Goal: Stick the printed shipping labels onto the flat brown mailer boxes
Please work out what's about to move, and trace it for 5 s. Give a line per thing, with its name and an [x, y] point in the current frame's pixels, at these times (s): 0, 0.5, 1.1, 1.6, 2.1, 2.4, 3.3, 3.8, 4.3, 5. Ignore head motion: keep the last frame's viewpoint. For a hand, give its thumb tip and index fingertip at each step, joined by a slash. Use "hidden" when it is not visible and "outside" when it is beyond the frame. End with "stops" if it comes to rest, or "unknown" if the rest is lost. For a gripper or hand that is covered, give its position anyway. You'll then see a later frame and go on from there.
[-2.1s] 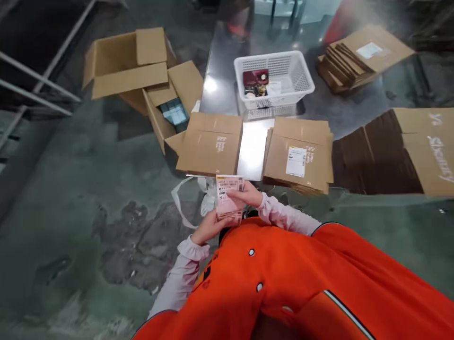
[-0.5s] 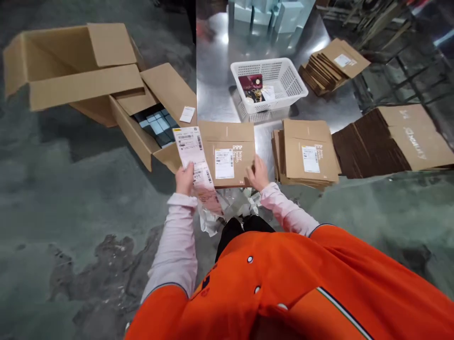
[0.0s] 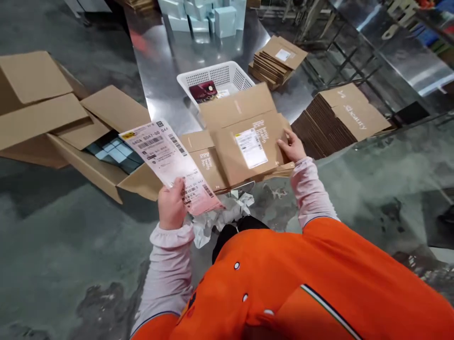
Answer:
strip of printed shipping labels: [169, 166] [208, 200] [208, 215] [174, 182] [195, 185] [212, 189] [211, 227] [195, 204] [172, 168] [201, 204]
flat brown mailer box: [245, 133] [268, 144] [268, 144] [268, 144] hidden hidden hidden hidden hidden hidden
flat brown mailer box: [203, 161] [203, 161] [203, 161] [195, 167] [257, 138] [277, 143] [277, 143] [277, 143] hidden hidden
flat brown mailer box: hidden hidden hidden hidden [191, 167] [191, 167] [191, 167] [193, 169] [260, 136] [275, 143]
left hand: [183, 178]/[187, 177] [201, 196]/[202, 196] [211, 219]/[210, 216] [169, 188]/[171, 192] unknown
right hand: [268, 143]/[276, 132] [203, 200]/[201, 192] [189, 161]/[192, 151] [215, 182]/[221, 168] [277, 144]/[283, 137] [214, 201]/[212, 194] [186, 170]/[188, 153] [218, 177]/[223, 168] [279, 143]/[287, 133] [193, 197]/[195, 194]

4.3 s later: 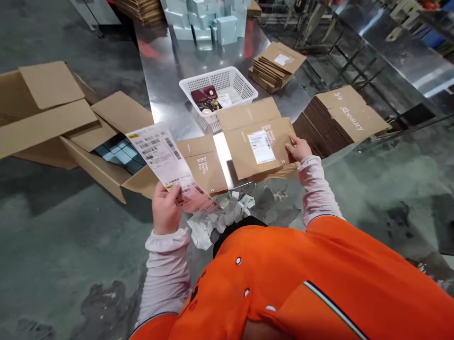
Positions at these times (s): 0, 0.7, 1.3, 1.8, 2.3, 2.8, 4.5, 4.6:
strip of printed shipping labels: [169, 167] [196, 203] [205, 223] [204, 217] [203, 210] [201, 201] hidden [161, 173]
flat brown mailer box: [257, 138] [271, 144] [271, 144] [271, 144] hidden hidden hidden hidden
flat brown mailer box: [201, 164] [201, 164] [201, 164] [196, 167] [265, 141] [269, 147] [269, 147] hidden
flat brown mailer box: hidden hidden hidden hidden [196, 167] [196, 167] [216, 144] [256, 136]
left hand: [180, 183]/[178, 177] [190, 197]/[192, 204] [208, 230]/[208, 226] unknown
right hand: [275, 144]/[283, 135] [189, 195]/[192, 193] [186, 176]/[184, 157] [217, 176]/[224, 168] [274, 152]/[281, 142] [195, 202]/[196, 196] [254, 152]/[255, 145] [277, 143]/[283, 137]

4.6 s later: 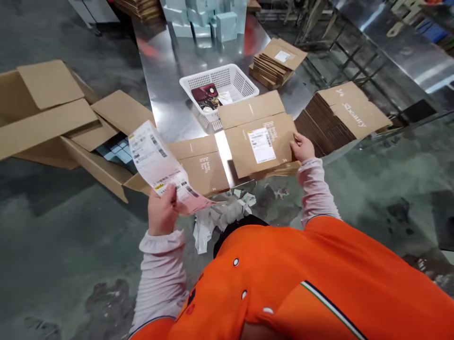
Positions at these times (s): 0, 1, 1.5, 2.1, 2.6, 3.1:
strip of printed shipping labels: [165, 170] [200, 201] [192, 187] [182, 169] [205, 166] [171, 184]
flat brown mailer box: [258, 133] [272, 142] [272, 142] [272, 142] [272, 142] hidden
flat brown mailer box: [200, 165] [200, 165] [200, 165] [212, 160] [217, 163] [269, 132]
left hand: [179, 186]/[174, 179] [200, 196]/[198, 199] unknown
right hand: [280, 140]/[285, 134] [192, 186]/[195, 185] [190, 190]/[185, 174] [212, 179]/[214, 166] [216, 195]/[212, 173] [266, 162]/[263, 149]

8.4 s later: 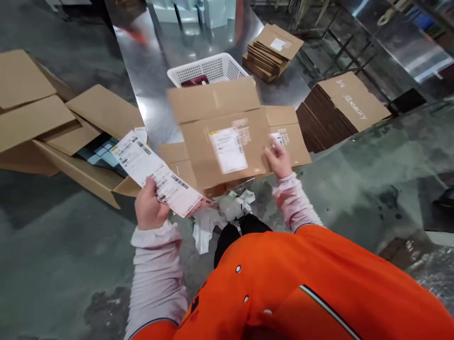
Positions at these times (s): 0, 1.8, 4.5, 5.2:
strip of printed shipping labels: [157, 176] [172, 183] [165, 178] [200, 207]
flat brown mailer box: [221, 132] [273, 136] hidden hidden
flat brown mailer box: [177, 162] [192, 171] hidden hidden
left hand: [152, 176]/[159, 172] [168, 183]/[169, 187] [176, 191]/[174, 185] [194, 199]/[196, 202]
right hand: [265, 149]/[268, 137] [218, 183]/[221, 176] [278, 151]/[285, 138] [191, 192]/[193, 191]

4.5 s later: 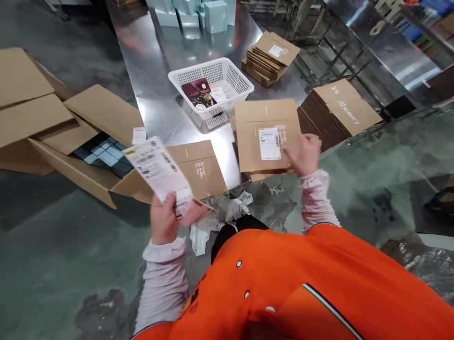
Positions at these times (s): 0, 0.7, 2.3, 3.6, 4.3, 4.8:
strip of printed shipping labels: [165, 178] [199, 206] [206, 199] [186, 220] [175, 188] [159, 188]
flat brown mailer box: hidden hidden [192, 172] [192, 172] [192, 173] [268, 124]
left hand: [176, 191]/[174, 184] [193, 198]/[194, 202] [207, 194]/[206, 194] [186, 220]/[188, 221] [175, 186]/[172, 184] [167, 198]/[165, 193]
right hand: [275, 153]/[282, 140] [190, 192]/[192, 191] [224, 200]/[229, 166] [199, 217]/[189, 206] [214, 176]/[222, 168] [288, 135]/[306, 117]

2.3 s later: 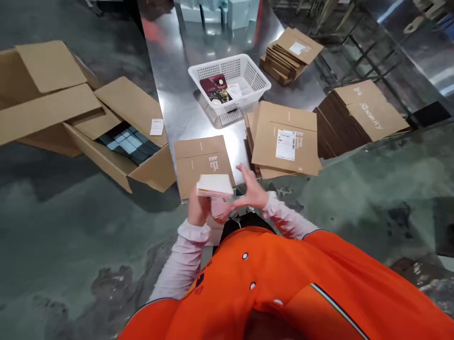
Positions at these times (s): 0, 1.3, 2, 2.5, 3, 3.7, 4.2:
strip of printed shipping labels: [216, 192] [194, 211] [186, 179] [173, 176] [207, 209] [198, 203] [193, 202]
flat brown mailer box: [204, 164] [204, 164] [202, 166] [283, 124] [288, 138] stops
left hand: [217, 187]/[216, 187] [193, 211]/[196, 211] [186, 177]/[183, 175] [180, 187]/[178, 182] [200, 196]/[201, 196] [191, 195]/[194, 194] [193, 209]/[191, 199]
right hand: [233, 195]/[241, 162] [206, 209]/[198, 198] [224, 171]/[232, 164] [303, 137]/[324, 120] [201, 201]/[203, 195] [196, 194]/[200, 184] [196, 188]/[200, 191]

